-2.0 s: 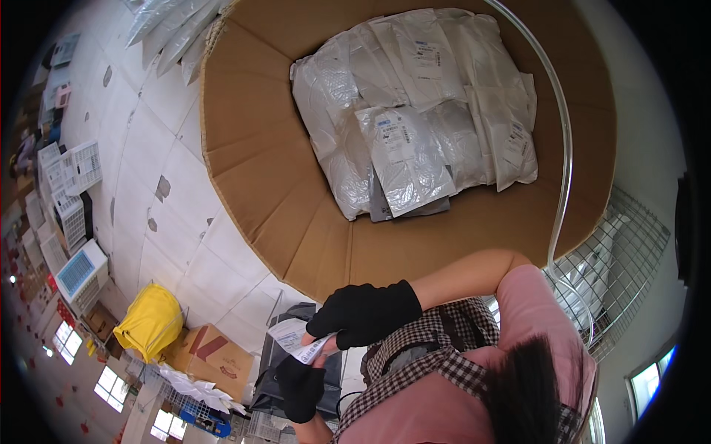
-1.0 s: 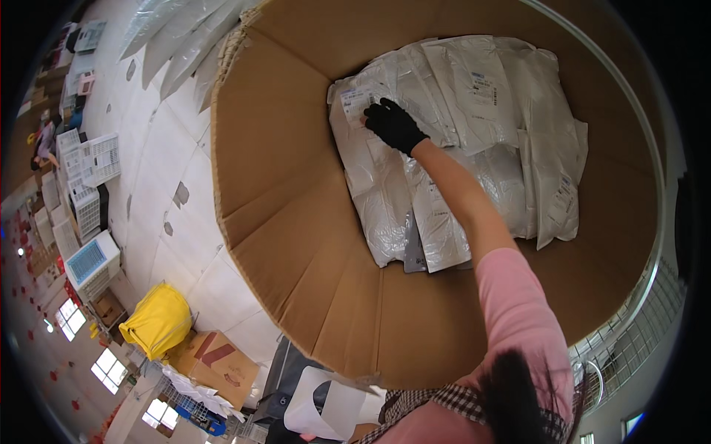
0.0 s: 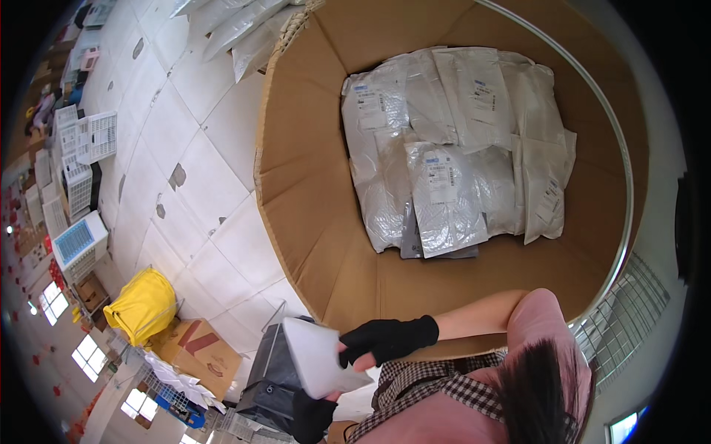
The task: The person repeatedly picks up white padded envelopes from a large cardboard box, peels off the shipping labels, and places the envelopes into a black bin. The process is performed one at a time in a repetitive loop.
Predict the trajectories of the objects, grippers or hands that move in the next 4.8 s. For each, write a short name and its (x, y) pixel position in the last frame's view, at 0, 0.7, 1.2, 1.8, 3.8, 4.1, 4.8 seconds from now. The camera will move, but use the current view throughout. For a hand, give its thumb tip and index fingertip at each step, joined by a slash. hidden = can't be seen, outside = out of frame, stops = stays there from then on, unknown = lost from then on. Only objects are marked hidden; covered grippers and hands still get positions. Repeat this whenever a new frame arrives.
long white label backing strip: (320, 360) (365, 326) (325, 336) (398, 348) (300, 411) (278, 428) outside
left hand: (338, 391)/(322, 375) (360, 387)/(359, 373) (340, 368)/(335, 365) (386, 391)/(379, 388) (259, 425)/(262, 403) (183, 424)/(178, 416) (241, 438)/(201, 410)
right hand: (354, 363)/(339, 356) (367, 347)/(349, 322) (368, 359)/(354, 311) (408, 303)/(399, 293) (349, 434)/(321, 404) (369, 438)/(356, 424) (360, 402)/(342, 387)

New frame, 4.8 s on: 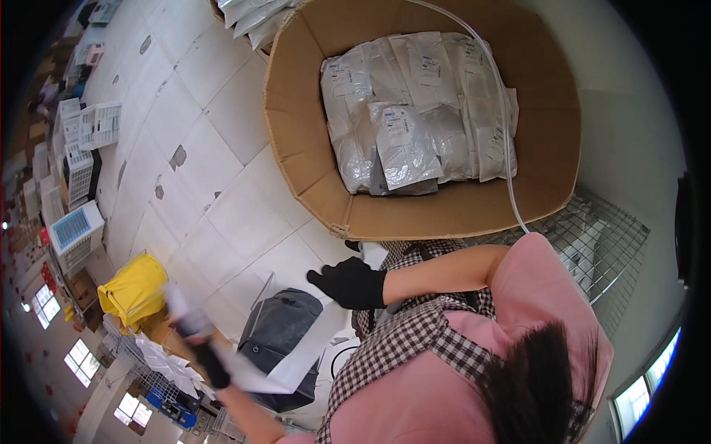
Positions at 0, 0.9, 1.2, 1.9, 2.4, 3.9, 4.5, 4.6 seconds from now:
long white label backing strip: (267, 375) (234, 344) (268, 392) (292, 434) (346, 441) outside stops
left hand: (220, 330)/(187, 313) (223, 338)/(229, 327) (256, 377)/(258, 373) (296, 422)/(294, 414) (357, 425)/(361, 424) outside outside outside
right hand: (335, 292)/(318, 276) (302, 359)/(272, 328) (286, 359)/(284, 354) (287, 422)/(283, 414) (332, 433)/(335, 432) outside outside outside

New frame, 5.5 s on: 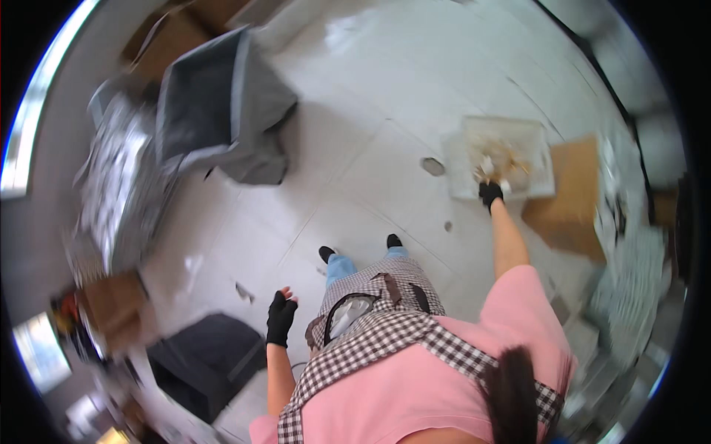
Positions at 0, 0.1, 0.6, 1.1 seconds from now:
long white label backing strip: (487, 169) (497, 197) hidden hidden
left hand: (294, 301)/(286, 289) (299, 321)/(292, 312) (287, 383)/(287, 379) (239, 399)/(242, 393)
right hand: (471, 183)/(475, 188) (419, 207)/(422, 210) (226, 324)/(230, 322) (144, 321)/(147, 320)

